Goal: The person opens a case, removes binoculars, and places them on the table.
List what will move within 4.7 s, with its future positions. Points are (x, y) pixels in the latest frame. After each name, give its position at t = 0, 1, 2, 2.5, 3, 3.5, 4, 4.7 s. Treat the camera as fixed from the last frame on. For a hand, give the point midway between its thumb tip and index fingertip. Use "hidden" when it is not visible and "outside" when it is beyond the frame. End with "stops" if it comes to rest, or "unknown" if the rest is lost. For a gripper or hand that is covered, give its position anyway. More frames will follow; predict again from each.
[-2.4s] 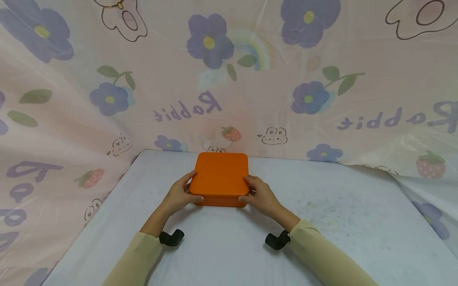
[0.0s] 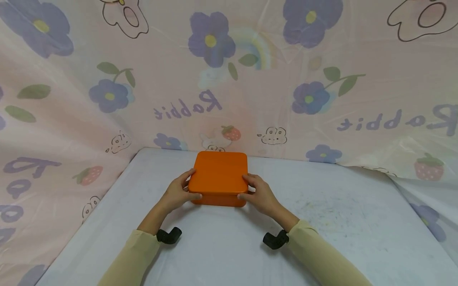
orange square lid: (220, 172) (220, 167) (234, 162) (248, 162) (264, 164) (279, 168) (291, 175) (297, 182)
left hand: (199, 182) (199, 178) (214, 174) (226, 175) (242, 179) (258, 183) (271, 189) (278, 193)
right hand: (242, 185) (243, 180) (261, 178) (276, 177) (294, 180) (309, 184) (321, 192) (327, 198)

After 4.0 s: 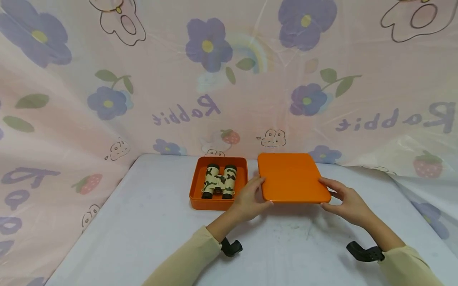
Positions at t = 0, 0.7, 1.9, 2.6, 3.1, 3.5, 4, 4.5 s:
orange square lid: (291, 177) (298, 183) (298, 191) stops
left hand: (272, 191) (279, 195) (282, 203) (283, 204) (281, 198) (269, 190) (242, 174) (212, 167)
right hand: (322, 193) (328, 199) (327, 208) (326, 211) (323, 197) (318, 190) (300, 178) (277, 165)

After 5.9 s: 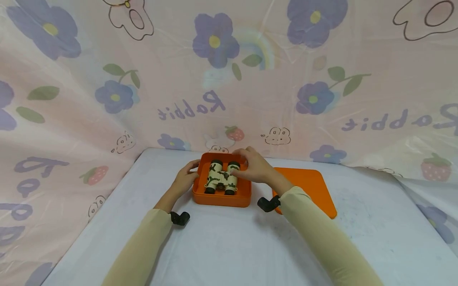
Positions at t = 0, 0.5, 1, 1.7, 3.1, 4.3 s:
right hand: (233, 164) (225, 169) (222, 172) stops

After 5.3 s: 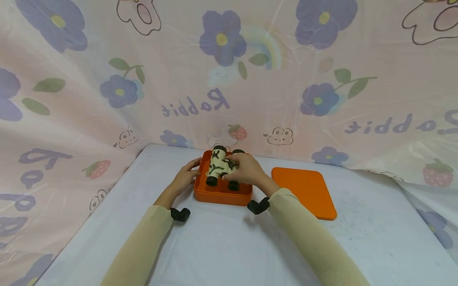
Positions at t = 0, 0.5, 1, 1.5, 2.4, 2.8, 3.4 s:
camouflage binoculars: (226, 167) (228, 174) (229, 180) (234, 192) (244, 225) (247, 230) (252, 232)
right hand: (225, 168) (227, 174) (229, 182) (233, 196) (244, 229) (248, 235) (253, 236)

